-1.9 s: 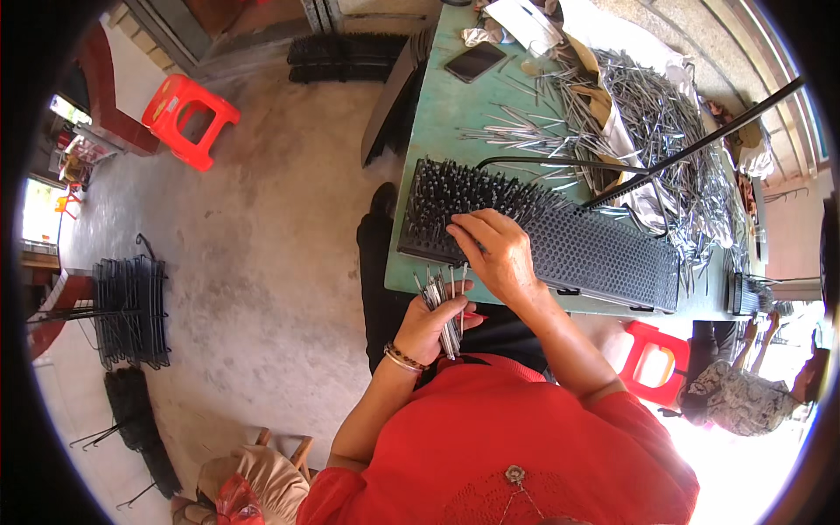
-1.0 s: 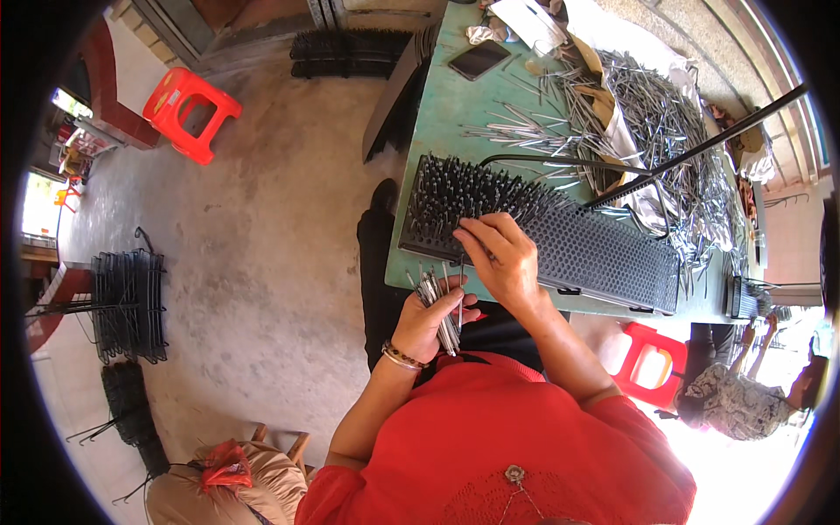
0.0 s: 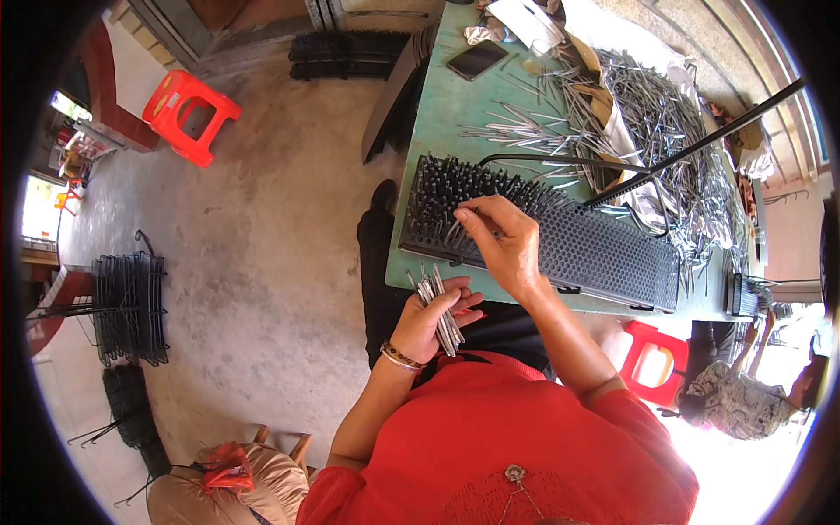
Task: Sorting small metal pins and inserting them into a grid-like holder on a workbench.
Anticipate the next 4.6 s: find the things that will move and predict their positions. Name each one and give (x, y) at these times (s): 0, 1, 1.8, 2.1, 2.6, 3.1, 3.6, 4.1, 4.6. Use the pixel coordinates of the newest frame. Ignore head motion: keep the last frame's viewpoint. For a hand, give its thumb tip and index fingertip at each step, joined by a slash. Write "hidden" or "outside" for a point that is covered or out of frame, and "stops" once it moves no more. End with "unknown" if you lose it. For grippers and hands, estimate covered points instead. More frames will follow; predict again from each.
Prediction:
bundle of metal pins: (440, 311) (439, 313) (444, 317) (459, 322) (457, 320) (456, 320) (452, 320) (452, 318) (452, 335)
left hand: (453, 291)/(466, 282) (455, 295)/(467, 284) (459, 301)/(472, 290) (477, 308)/(489, 298) (474, 301)/(486, 295) (471, 301)/(484, 293) (468, 303)/(481, 293) (468, 302)/(481, 291) (467, 340)/(476, 329)
right hand: (465, 215)/(466, 208) (451, 235)/(455, 219) (466, 248)/(463, 235) (467, 280)/(465, 281) (501, 213)/(502, 205) (474, 240)/(473, 226) (469, 242)/(466, 233) (482, 238)/(471, 227) (469, 245)/(461, 238)

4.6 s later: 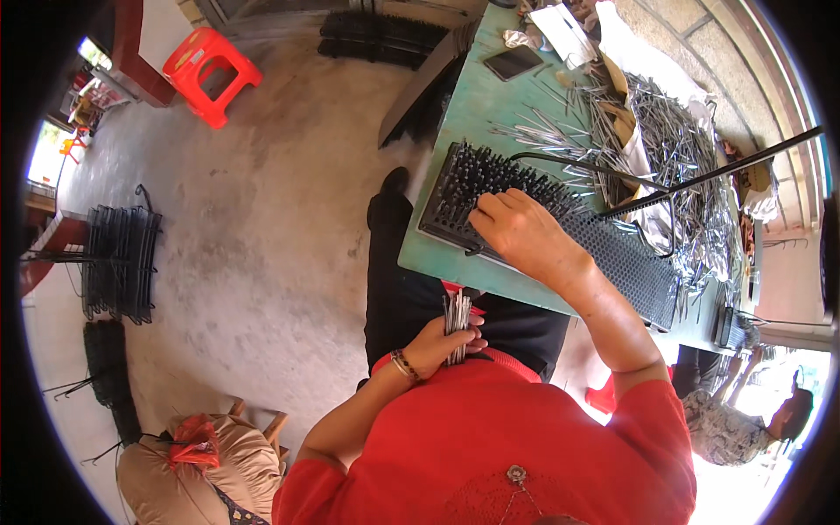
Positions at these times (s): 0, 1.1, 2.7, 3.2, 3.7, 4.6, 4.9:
bundle of metal pins: (457, 324) (478, 282) (455, 293) (458, 292) (461, 292) (467, 293) (481, 290)
left hand: (472, 331)/(481, 321) (498, 283)/(504, 279) (471, 286)/(477, 285) unknown
right hand: (492, 234)/(486, 226) (544, 224)/(537, 217) (551, 205)/(559, 193) (527, 211)/(536, 198) (528, 209)/(537, 196) (515, 218)/(517, 193) (524, 241)/(523, 225)

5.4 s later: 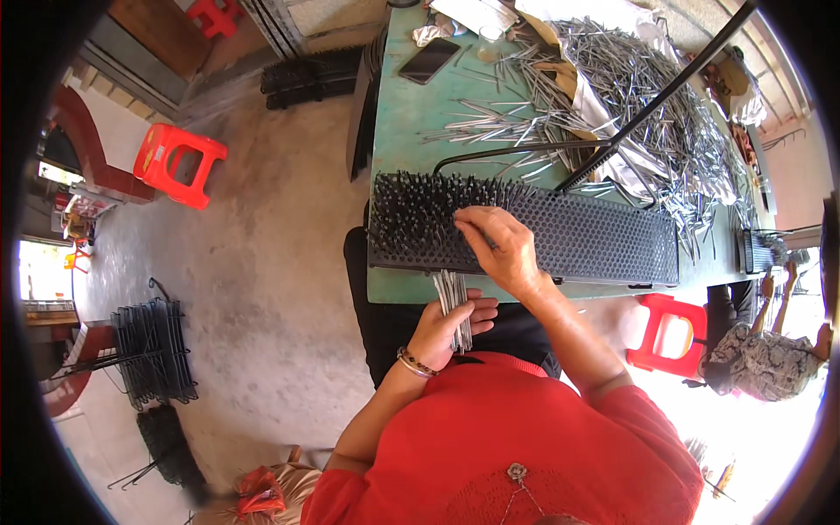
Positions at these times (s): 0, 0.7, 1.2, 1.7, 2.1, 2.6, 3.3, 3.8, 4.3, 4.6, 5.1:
left hand: (469, 304)/(479, 293) (471, 299)/(486, 288) (477, 305)/(490, 294) (477, 306)/(493, 294) (479, 308)/(496, 294) (483, 309)/(499, 295) (481, 299)/(498, 288) (475, 292)/(495, 277) (477, 290)/(496, 283) (469, 285)/(489, 279) (470, 292)/(484, 288)
right hand: (466, 225)/(464, 213) (487, 261)/(485, 255) (502, 212)/(505, 196) (497, 220)/(499, 206) (493, 226)/(494, 206) (495, 227)/(496, 213) (491, 229)/(488, 216) (484, 253)/(484, 235) (482, 276)/(485, 274) (503, 229)/(504, 222) (487, 224)/(490, 209)

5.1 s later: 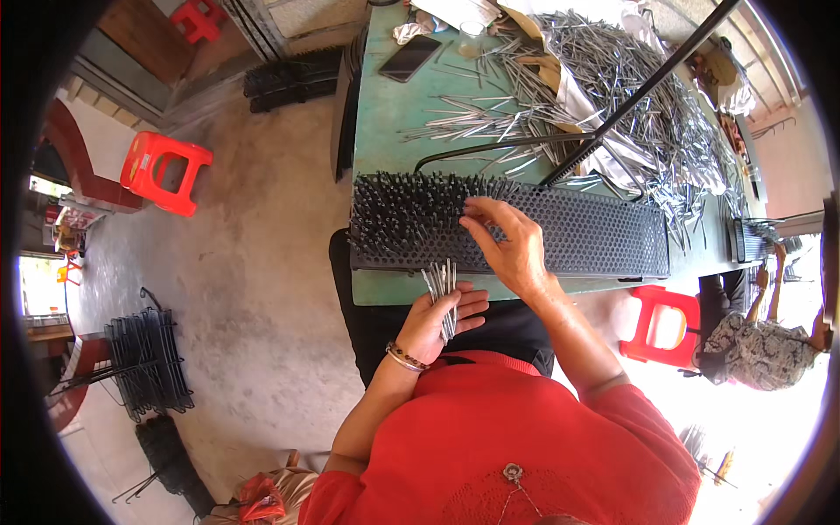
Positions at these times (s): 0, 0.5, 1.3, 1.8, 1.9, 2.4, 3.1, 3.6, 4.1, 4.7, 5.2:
right hand: (469, 223)/(472, 208) (464, 218)/(466, 203) (471, 225)/(474, 212) (460, 272)/(459, 270) (464, 261)/(464, 259) (459, 217)/(462, 199) (452, 243)/(448, 226) (457, 274)/(457, 263) (463, 219)/(465, 206) (440, 238)/(438, 220) (444, 240)/(437, 221)

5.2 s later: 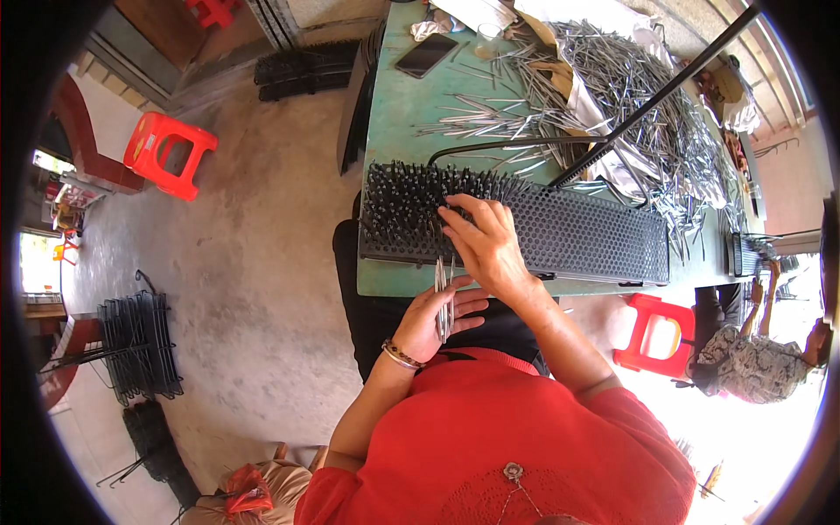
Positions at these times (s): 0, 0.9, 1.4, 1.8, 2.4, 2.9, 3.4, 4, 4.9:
bundle of metal pins: (444, 298) (439, 295) (439, 295) (440, 295) (441, 296) (441, 297) (448, 280) (437, 233) (431, 239)
left hand: (452, 288)/(472, 279) (449, 289)/(471, 279) (445, 286)/(468, 278) (446, 286)/(470, 280) (445, 287)/(470, 282) (446, 287)/(470, 283) (448, 294)/(474, 291) (428, 296)/(437, 280) (435, 303)/(440, 286)
right hand: (456, 232)/(451, 213) (464, 218)/(469, 207) (459, 220)/(463, 209) (454, 225)/(458, 213) (443, 236)/(446, 222) (448, 244)/(438, 228) (449, 266)/(446, 261) (445, 225)/(447, 211) (430, 243)/(428, 226)

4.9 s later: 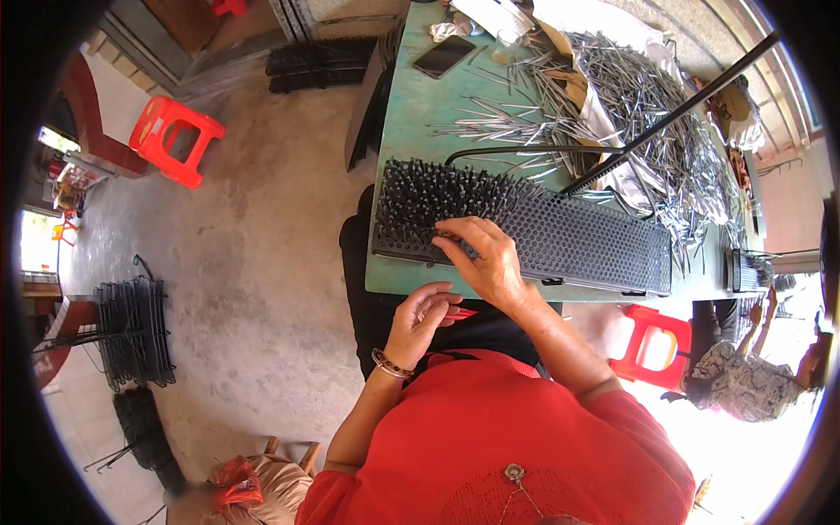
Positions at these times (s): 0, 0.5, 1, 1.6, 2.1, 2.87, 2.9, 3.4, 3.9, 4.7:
black perforated pin rack with hook rod: (525, 231) (525, 231) (525, 231) (533, 233) (532, 237) (546, 209) (561, 221) stops
right hand: (444, 242)/(444, 225) (443, 242)/(442, 227) (448, 241)/(447, 225) (576, 239)/(579, 226) (661, 262)/(670, 257) (672, 254)/(673, 251) (674, 261)/(673, 258) (664, 265)/(662, 265) stops

